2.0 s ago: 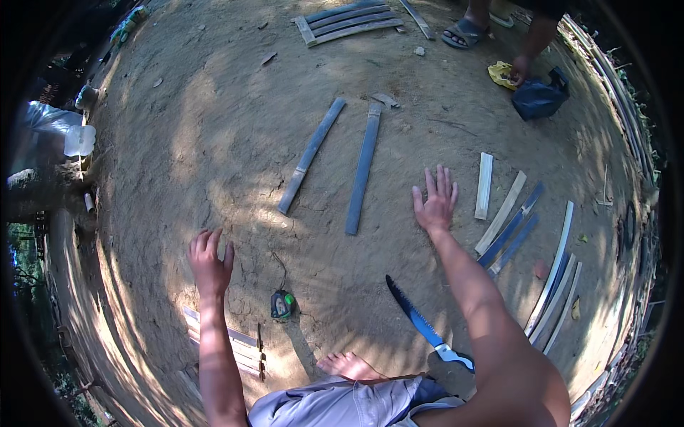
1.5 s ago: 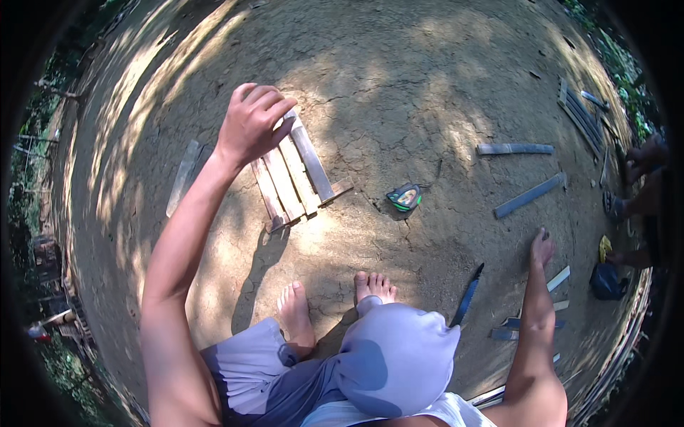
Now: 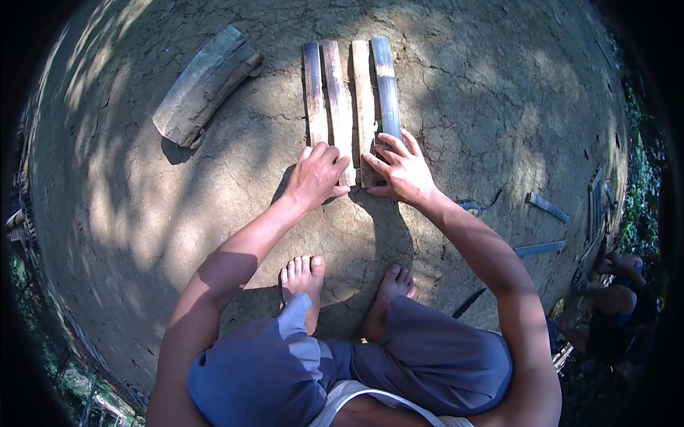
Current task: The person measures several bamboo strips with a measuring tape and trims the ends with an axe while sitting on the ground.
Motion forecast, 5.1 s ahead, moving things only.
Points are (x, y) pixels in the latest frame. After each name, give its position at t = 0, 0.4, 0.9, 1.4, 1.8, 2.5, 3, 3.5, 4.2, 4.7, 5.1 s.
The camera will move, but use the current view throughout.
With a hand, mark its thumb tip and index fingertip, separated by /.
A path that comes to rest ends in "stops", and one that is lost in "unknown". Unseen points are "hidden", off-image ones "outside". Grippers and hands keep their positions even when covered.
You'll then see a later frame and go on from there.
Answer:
green and black tape measure: (469, 209) (469, 209) (469, 209) (469, 209) (462, 213) (410, 202) (467, 175) (464, 170) stops
left hand: (342, 189)/(344, 161) (366, 95)/(354, 87) (365, 93)/(355, 72) (365, 87)/(350, 66) (370, 145)/(359, 132) (330, 201)/(328, 206) (295, 179)/(300, 184) (303, 178)/(306, 183) (309, 176)/(309, 184) stops
right hand: (375, 192)/(366, 154) (374, 191)/(367, 155) (375, 190)/(367, 156) (371, 194)/(369, 156) (458, 230)/(463, 196) (398, 215)/(405, 192) (460, 180)/(460, 166) (457, 174)/(457, 162) stops

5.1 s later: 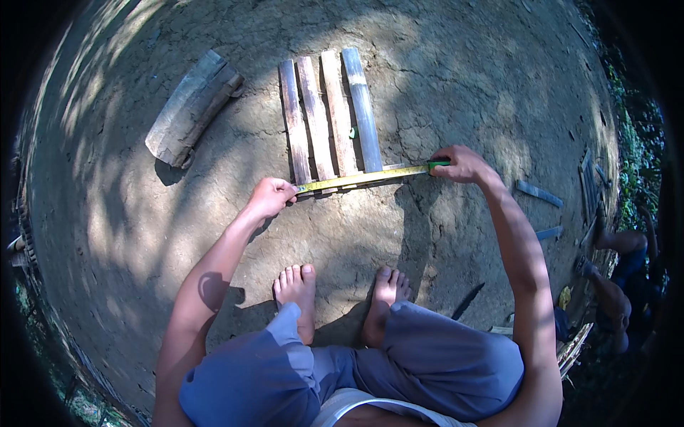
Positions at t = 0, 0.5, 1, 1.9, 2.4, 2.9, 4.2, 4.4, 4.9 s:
right hand: (435, 173)/(434, 160) (434, 172)/(434, 159) (433, 172)/(433, 159) (429, 173)/(429, 159) (421, 173)/(423, 160) (420, 171)/(421, 158) (425, 174)/(423, 161) stops

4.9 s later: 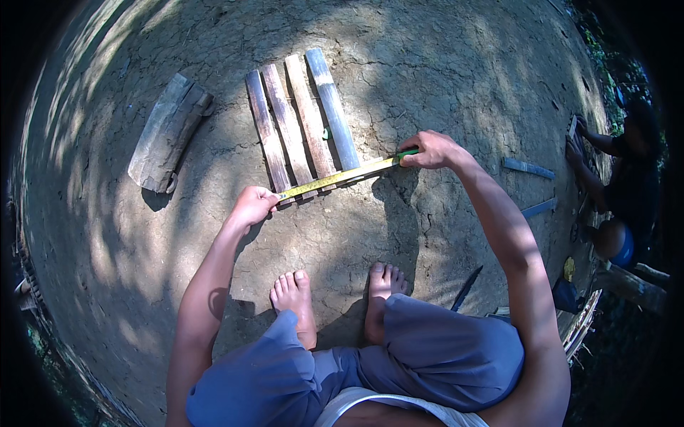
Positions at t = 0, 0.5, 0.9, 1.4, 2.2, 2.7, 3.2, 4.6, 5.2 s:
green and black tape measure: (408, 155) (409, 156) (405, 157) (399, 158) (396, 162) (391, 170) stops
right hand: (405, 164)/(402, 152) (405, 165)/(403, 152) (402, 165)/(404, 152) (394, 166)/(399, 151) (379, 149)/(389, 134) (334, 139)/(343, 114) (336, 141)/(343, 119) stops

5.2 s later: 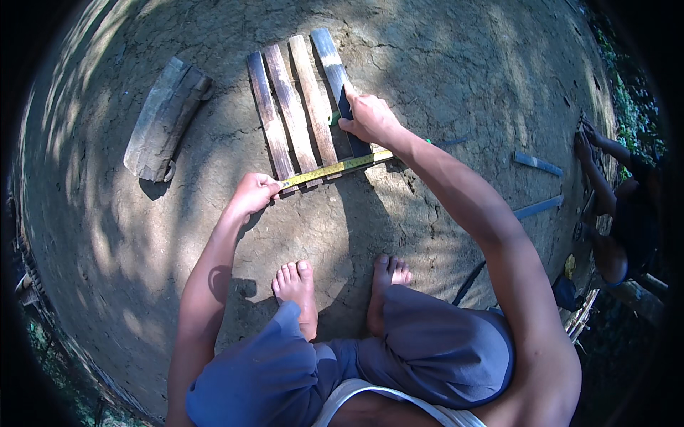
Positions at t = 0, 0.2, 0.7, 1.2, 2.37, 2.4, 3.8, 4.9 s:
green and black tape measure: (400, 159) (400, 160) (400, 160) (401, 160) (406, 151) stops
right hand: (342, 124)/(352, 106) (342, 124)/(352, 106) (341, 124)/(353, 107) (344, 124)/(351, 98) (408, 173)/(398, 134) (410, 172)/(399, 136) (415, 152)/(410, 143) (411, 149)/(382, 131)

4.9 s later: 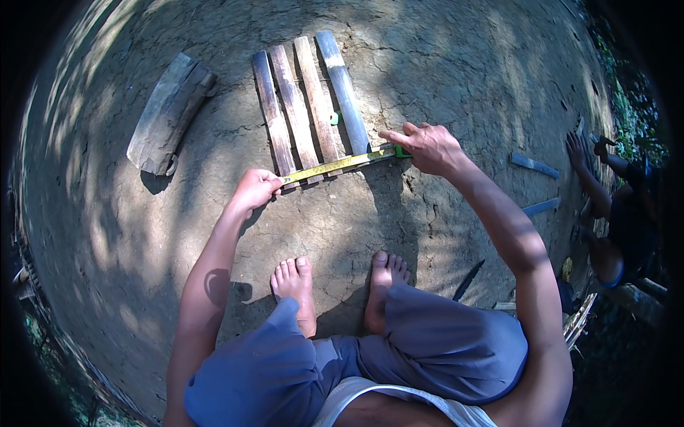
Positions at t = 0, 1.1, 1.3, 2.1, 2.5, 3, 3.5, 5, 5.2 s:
green and black tape measure: (405, 151) (395, 154) (396, 153) (396, 152) (397, 152) (385, 201) (436, 222) stops
left hand: (281, 181)/(281, 189) (281, 181)/(280, 189) (282, 181)/(281, 189) (281, 179)/(280, 187) (282, 179)/(281, 187) (319, 207)/(316, 214) (302, 113)/(299, 115) (329, 46)/(318, 31) (329, 45)/(320, 30)
right hand: (410, 149)/(382, 130) (388, 139)/(350, 137) (387, 137)/(351, 132) (394, 140)/(356, 126) (395, 141)/(356, 125) (394, 197)/(361, 164) (407, 201)/(413, 185) (368, 173)/(370, 182) (367, 173)/(369, 182)

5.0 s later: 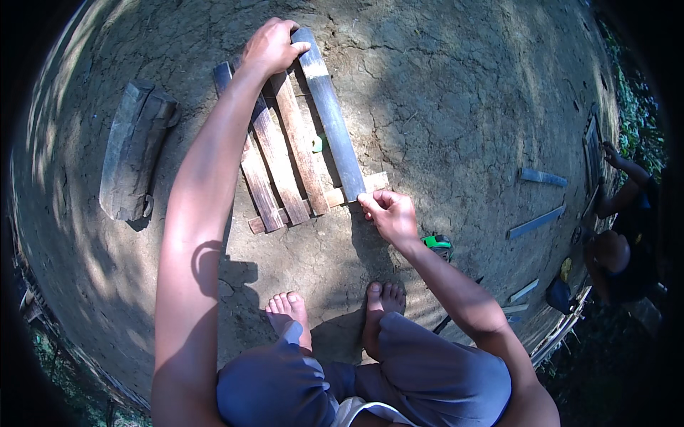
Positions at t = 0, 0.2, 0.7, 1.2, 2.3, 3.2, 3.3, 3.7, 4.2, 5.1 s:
green and black tape measure: (437, 247) (437, 247) (437, 247) (440, 251) (541, 211) hidden hidden hidden hidden hidden
yellow wrapper of nails: (565, 269) (565, 269) (565, 269) (565, 269) (565, 269) (565, 269) (565, 269) (565, 269) (565, 269) (545, 258)
left hand: (308, 45)/(294, 26) (308, 44)/(296, 24) (312, 43)/(299, 25) (278, 35)/(255, 14) (305, 110)/(314, 80) (308, 352)/(315, 318) (364, 364)/(374, 332) (527, 334)/(530, 318) (550, 266)/(553, 258) (529, 253)/(531, 246)
right hand: (361, 198)/(363, 206) (360, 198)/(362, 206) (364, 196)/(366, 209) (435, 268)/(439, 243) (462, 290)/(477, 278) outside outside outside outside outside/(445, 426)

